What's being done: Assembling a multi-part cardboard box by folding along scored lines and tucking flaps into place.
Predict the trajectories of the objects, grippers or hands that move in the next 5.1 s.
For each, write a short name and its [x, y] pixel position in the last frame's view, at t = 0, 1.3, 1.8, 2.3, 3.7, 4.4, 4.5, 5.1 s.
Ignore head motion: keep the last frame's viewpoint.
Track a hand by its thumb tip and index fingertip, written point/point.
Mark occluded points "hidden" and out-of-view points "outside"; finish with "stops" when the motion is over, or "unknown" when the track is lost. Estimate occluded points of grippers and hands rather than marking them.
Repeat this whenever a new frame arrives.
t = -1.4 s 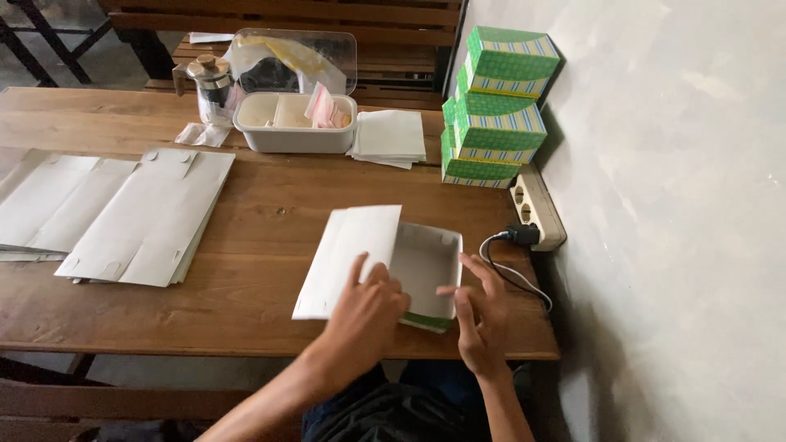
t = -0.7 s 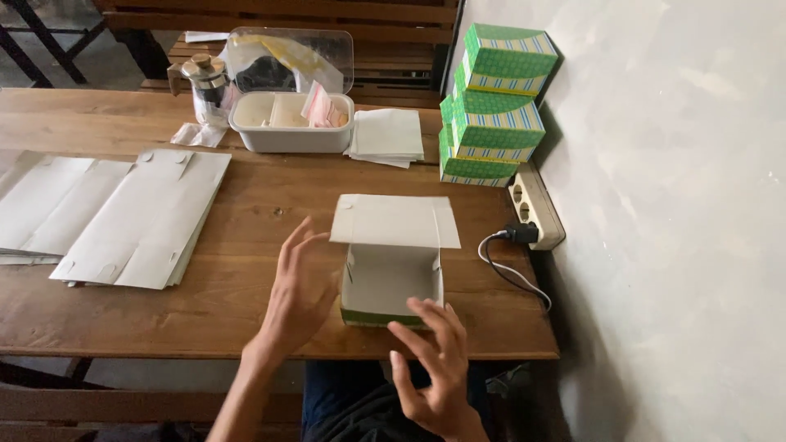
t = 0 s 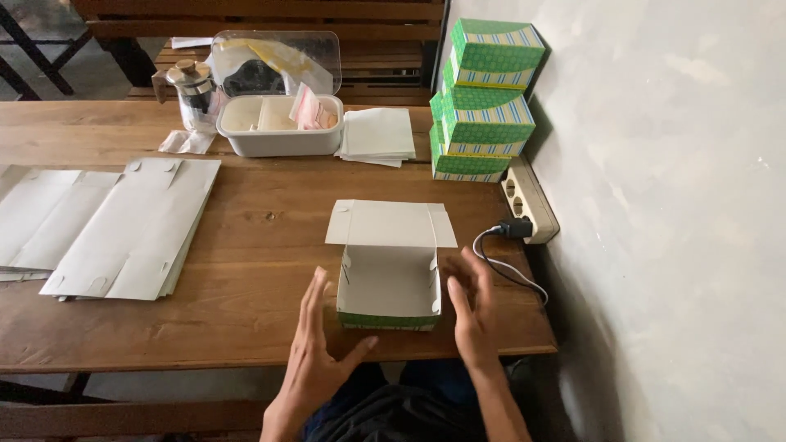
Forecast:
green patterned cardboard box with white interior: [389, 264] [385, 276] [385, 269] [372, 261] [367, 267] [356, 276] [352, 282] [352, 274]
left hand: [372, 339]/[329, 276] [486, 291]/[480, 244] [448, 287]/[456, 284] [431, 277]/[400, 300] [421, 281]/[421, 272] [421, 280]/[418, 276] [420, 279]/[418, 275] [412, 278]/[413, 272]
right hand: [455, 281]/[463, 252] [451, 268]/[452, 250] [455, 267]/[447, 253] [441, 247]/[436, 245] [439, 268]/[435, 263] [432, 279]/[427, 267] [433, 276]/[429, 263] [433, 285]/[416, 260]

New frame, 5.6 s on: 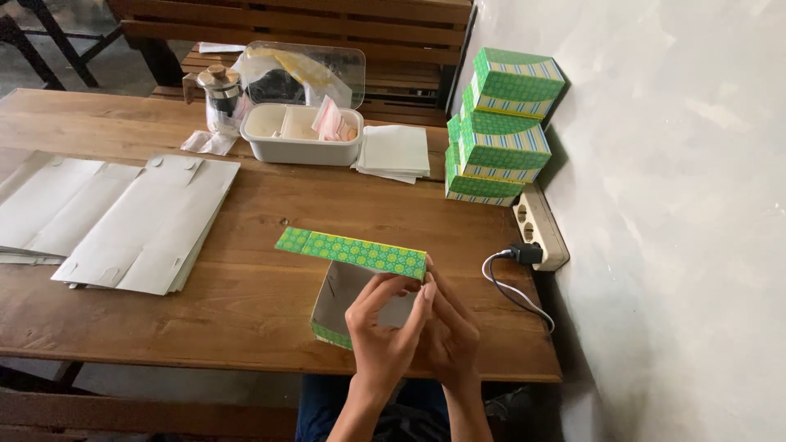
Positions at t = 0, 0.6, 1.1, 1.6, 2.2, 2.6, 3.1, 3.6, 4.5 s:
green patterned cardboard box with white interior: [364, 285] [359, 271] [403, 275] [414, 274] [427, 270] [431, 272] [430, 270] [446, 279] [413, 289]
left hand: [426, 286]/[425, 285] [418, 282]/[409, 279] [344, 276]/[315, 245] [369, 290]/[366, 287] [416, 315]/[412, 313] [415, 312]/[414, 310] [418, 310]/[415, 311] [402, 296]/[404, 296] [383, 280]/[348, 236]
right hand: [427, 306]/[429, 275] [418, 297]/[432, 272] [462, 242]/[463, 229] [469, 286]/[456, 285] [440, 303]/[438, 301] [431, 312]/[433, 304] [433, 315]/[431, 305] [418, 331]/[407, 305] [465, 288]/[476, 258]

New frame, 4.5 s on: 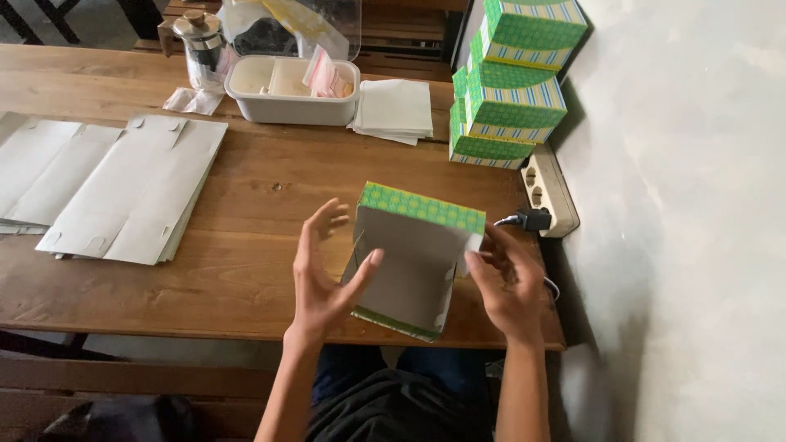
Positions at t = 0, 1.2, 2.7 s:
green patterned cardboard box with white interior: [411, 258] [406, 260] [429, 211]
left hand: [378, 250]/[339, 203] [396, 295]/[358, 220] [406, 281]/[398, 200]
right hand: [467, 257]/[480, 225] [474, 222]/[458, 259] [459, 257]/[457, 240]

